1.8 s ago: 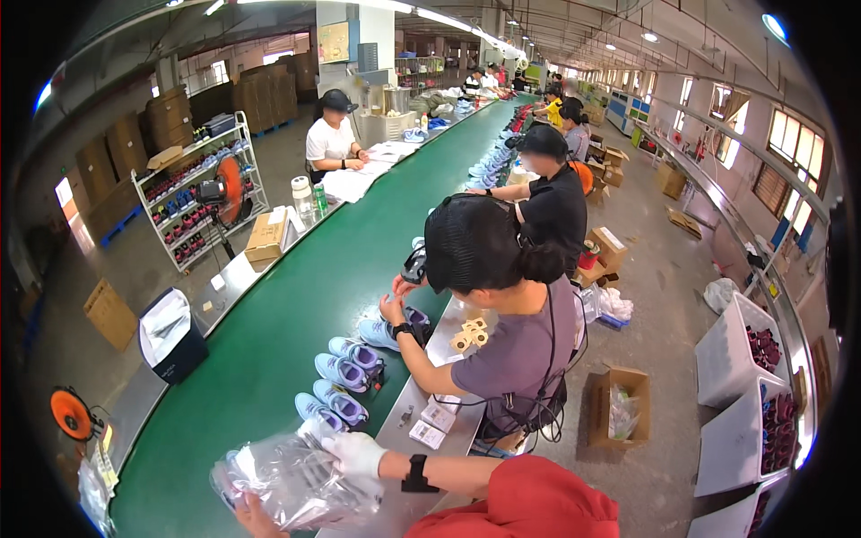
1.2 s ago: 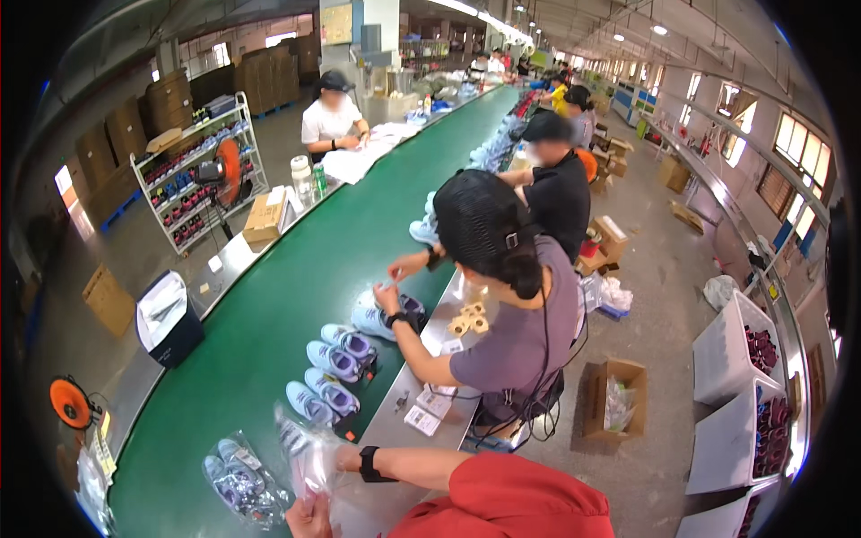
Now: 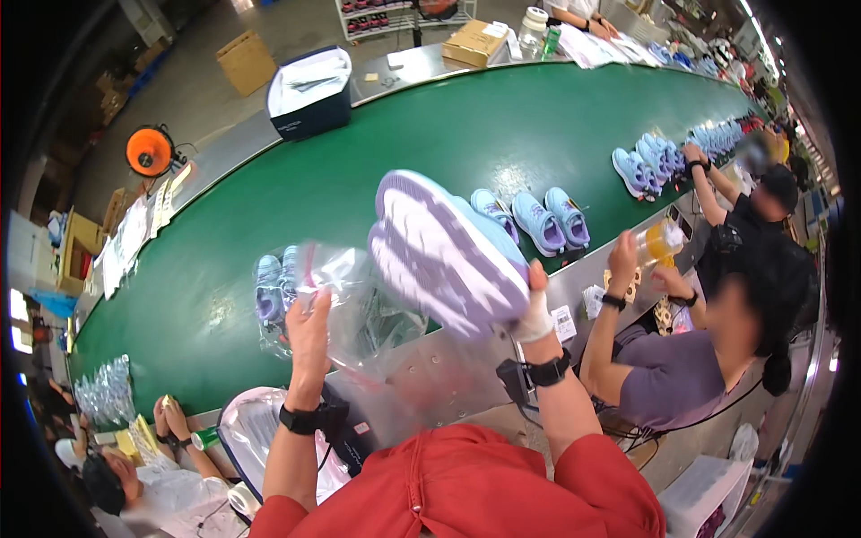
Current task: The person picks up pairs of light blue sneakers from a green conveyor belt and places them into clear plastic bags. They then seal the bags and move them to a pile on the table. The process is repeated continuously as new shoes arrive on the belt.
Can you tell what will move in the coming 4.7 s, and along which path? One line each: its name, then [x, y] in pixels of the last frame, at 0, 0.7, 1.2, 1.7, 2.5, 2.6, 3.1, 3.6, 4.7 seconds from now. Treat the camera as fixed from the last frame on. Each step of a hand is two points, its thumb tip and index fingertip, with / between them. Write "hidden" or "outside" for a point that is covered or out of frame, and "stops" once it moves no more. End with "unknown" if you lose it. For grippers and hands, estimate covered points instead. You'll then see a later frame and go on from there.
pair of light blue sneakers: [451, 256] [413, 366] [421, 348] [409, 328] [307, 286] stops
pair of light blue sneakers: [494, 215] [494, 215] [494, 215] [494, 215] [494, 215] [494, 215] [494, 215] [494, 215] [409, 324]
clear plastic bag: [357, 307] [390, 373] [409, 338] [408, 335] [309, 287] stops
clear plastic bag: hidden hidden hidden hidden [370, 349] [372, 347] [415, 339] [355, 341] [340, 316]
left hand: [324, 295]/[328, 294] [456, 305]/[453, 299] [379, 307]/[379, 304] [374, 371]/[372, 368] [360, 323]/[366, 321] [358, 317]/[365, 314] [413, 362]/[414, 353] [321, 337]/[323, 338] [327, 292]/[333, 293]
right hand: [538, 256]/[478, 257] [420, 420]/[422, 404] [407, 380]/[404, 371] [382, 371]/[375, 353] [365, 359]/[366, 365] [382, 355]/[386, 364] [393, 362]/[386, 345] [368, 381]/[368, 372] [460, 340]/[454, 327]

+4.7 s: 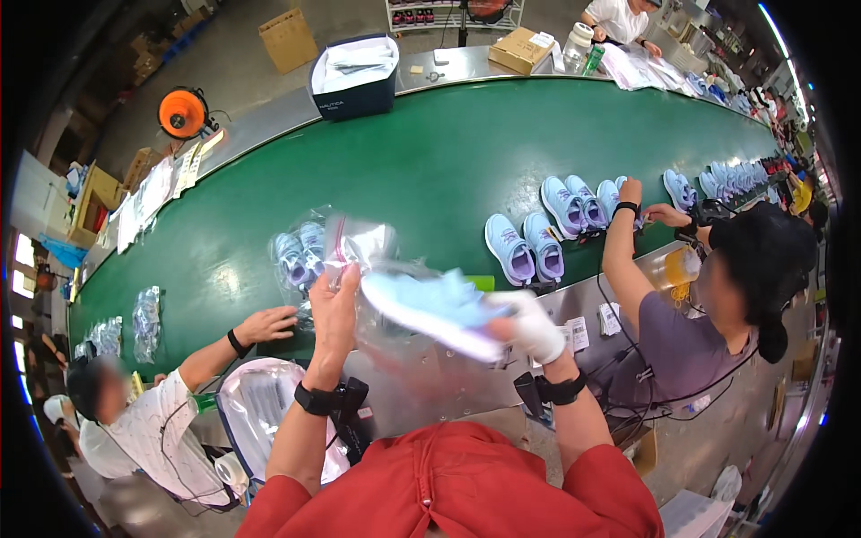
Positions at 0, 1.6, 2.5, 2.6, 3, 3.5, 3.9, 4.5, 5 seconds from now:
pair of light blue sneakers: [430, 309] [341, 260] [325, 282] stops
pair of light blue sneakers: [525, 247] [525, 247] [525, 247] [525, 247] [525, 247] [487, 257] [481, 231] [477, 349] [481, 323]
clear plastic bag: [370, 289] [353, 257] [322, 278] stops
clear plastic bag: hidden [345, 293] [448, 327] [438, 329] [413, 338] [416, 288] [396, 297] [459, 323] [482, 331]
left hand: [356, 268]/[360, 270] [342, 292]/[342, 285] [413, 322]/[417, 325] [453, 371]/[447, 374] [365, 312]/[364, 320] [355, 293]/[354, 301] [344, 276]/[346, 275] [443, 279]/[438, 283] [441, 351]/[437, 352]
right hand: [482, 328]/[475, 317] [342, 306]/[344, 300] [411, 341]/[412, 327] [416, 338]/[416, 326] [395, 350]/[396, 342] [461, 301]/[477, 287] [506, 253]/[489, 254] [446, 396]/[457, 380] [426, 355]/[432, 346]

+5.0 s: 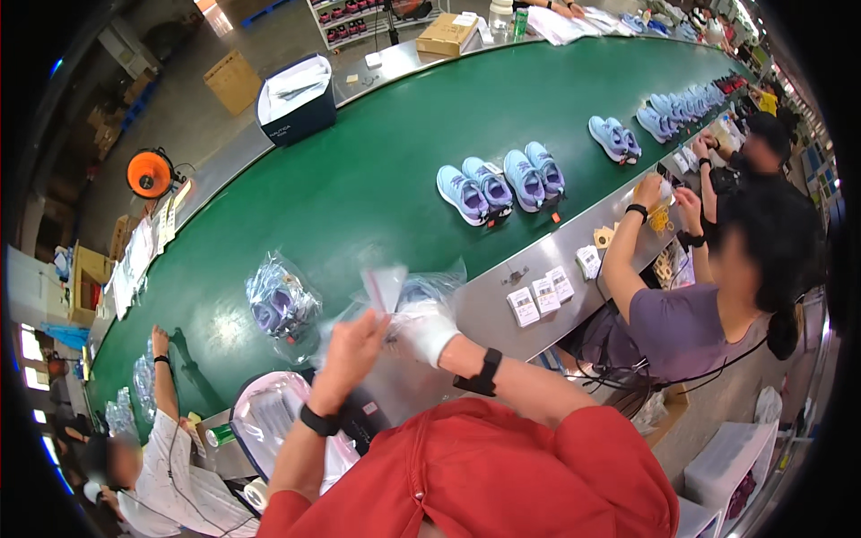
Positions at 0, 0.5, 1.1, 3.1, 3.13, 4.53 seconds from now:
pair of light blue sneakers: [424, 293] [401, 270] hidden [167, 373] stops
pair of light blue sneakers: [474, 190] [474, 190] [474, 190] [424, 205] [426, 206] [403, 286]
clear plastic bag: [410, 296] [404, 261] hidden [167, 373] stops
clear plastic bag: hidden [361, 322] [324, 266] [372, 292] [373, 298] [311, 312]
left hand: [392, 327]/[390, 330] [385, 369]/[392, 359] [378, 287]/[370, 289] [354, 280]/[356, 278] [359, 278]/[361, 274] [330, 300]/[327, 293]
right hand: [392, 339]/[398, 330] [392, 327]/[399, 321] [322, 310]/[326, 307] [428, 234]/[428, 214] [431, 235]/[429, 211] [400, 313]/[413, 301]

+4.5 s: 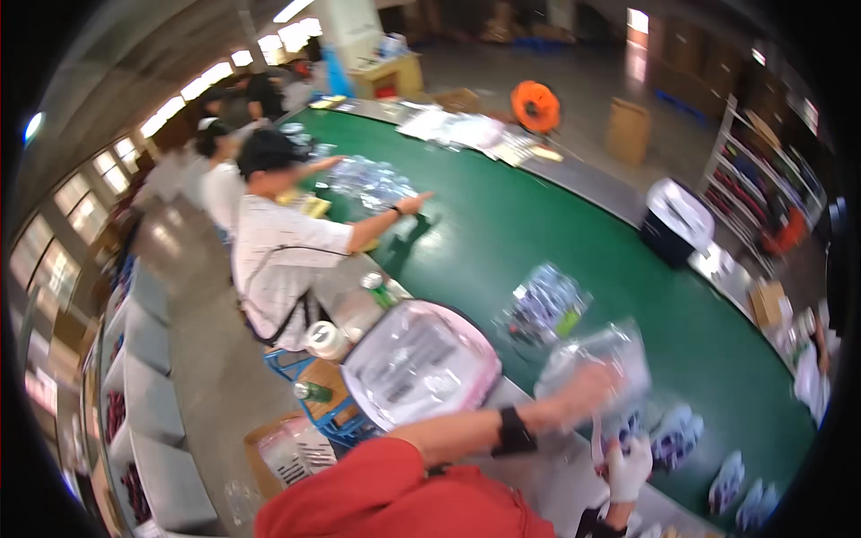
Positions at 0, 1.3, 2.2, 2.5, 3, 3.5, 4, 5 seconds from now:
pair of light blue sneakers: [622, 430] [564, 474] [582, 443] [609, 415] [622, 415] [607, 365] [593, 325] [593, 325]
clear plastic bag: [592, 374] [582, 397] [561, 400] [581, 357] [596, 398] [595, 357] [592, 323] [592, 323]
clear plastic bag: hidden hidden hidden hidden hidden [610, 396] [585, 349] [601, 420]
left hand: [612, 389]/[614, 381] [589, 368]/[583, 375] [591, 379]/[586, 381] [616, 378]/[606, 379] [589, 420]/[594, 418] [621, 427]/[609, 423] [592, 358]/[590, 358] [579, 486]/[575, 485]
right hand: [612, 444]/[621, 447] [521, 502]/[536, 503] [597, 455]/[593, 470] [569, 442]/[582, 447] [570, 428]/[578, 419] [537, 396]/[542, 391] [536, 367]/[542, 368] [581, 430]/[583, 419]

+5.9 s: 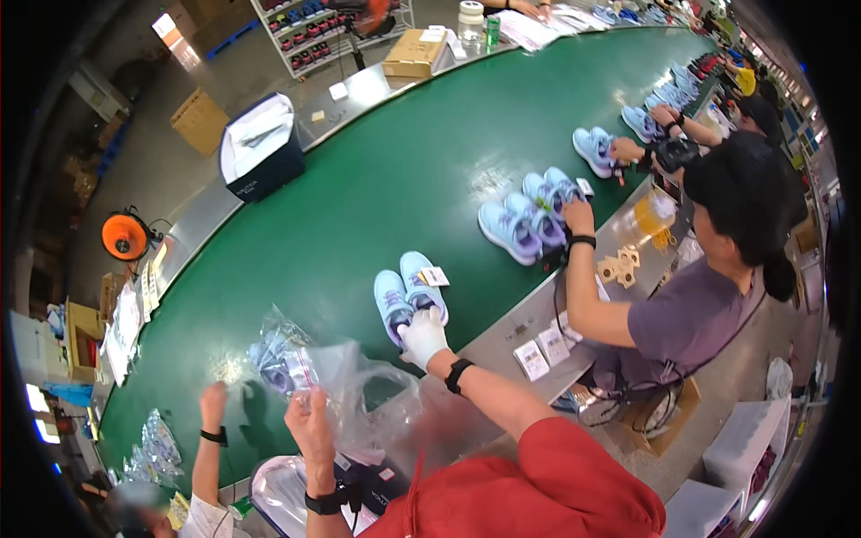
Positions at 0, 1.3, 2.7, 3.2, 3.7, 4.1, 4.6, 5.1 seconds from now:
pair of light blue sneakers: [410, 296] hidden [303, 345] stops
pair of light blue sneakers: [518, 229] [518, 229] [518, 229] [518, 229] [518, 229] [445, 282] [408, 399] [430, 424]
clear plastic bag: [357, 397] hidden [306, 347] stops
clear plastic bag: hidden [399, 386] [386, 393] [420, 388] [361, 398] [374, 389] [366, 398] [379, 378]
left hand: [316, 392]/[320, 398] [439, 431]/[446, 422] [319, 389]/[323, 385] [431, 464]/[433, 458] [320, 390]/[325, 395] [346, 370]/[349, 372] [323, 361]/[322, 357] [378, 329]/[375, 339]
right hand: [405, 358]/[410, 338] [420, 449]/[410, 436] [435, 372]/[433, 352] [405, 404]/[395, 385] [449, 348]/[457, 333] [457, 321]/[465, 307] [441, 410]/[440, 383] [432, 459]/[429, 443]

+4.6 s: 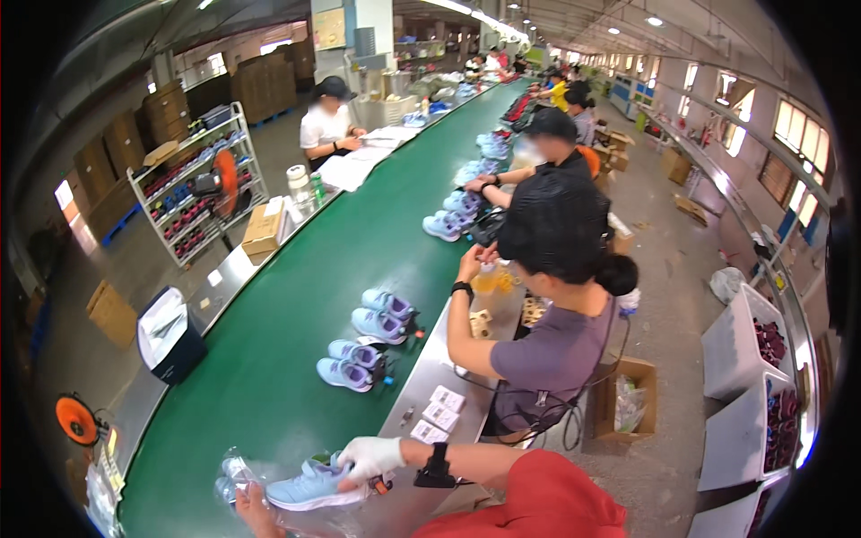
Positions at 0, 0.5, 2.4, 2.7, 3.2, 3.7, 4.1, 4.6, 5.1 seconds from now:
pair of light blue sneakers: [318, 484] [344, 500] [247, 479] stops
pair of light blue sneakers: [350, 364] [350, 364] [350, 364] [350, 364] [350, 364] [315, 394] [305, 407] [344, 489] [340, 479]
clear plastic bag: [307, 508] [303, 484] [248, 479] stops
clear plastic bag: hidden hidden [325, 502] [324, 497] [341, 505] [309, 477] [310, 488] [321, 478] [336, 467]
left hand: [258, 483]/[257, 480] [280, 443]/[282, 452] [272, 492]/[278, 492] [278, 495]/[285, 495] [325, 515]/[331, 520] [276, 479]/[283, 487] [268, 491]/[275, 494] [330, 477]/[333, 486] [337, 494]/[340, 500]
right hand: [345, 485]/[343, 471] [372, 533]/[361, 519] [336, 481]/[339, 475] [338, 491]/[327, 479] [316, 502]/[308, 497] [336, 434]/[334, 415] [321, 423]/[331, 426] [355, 512]/[362, 497] [353, 511]/[340, 500]

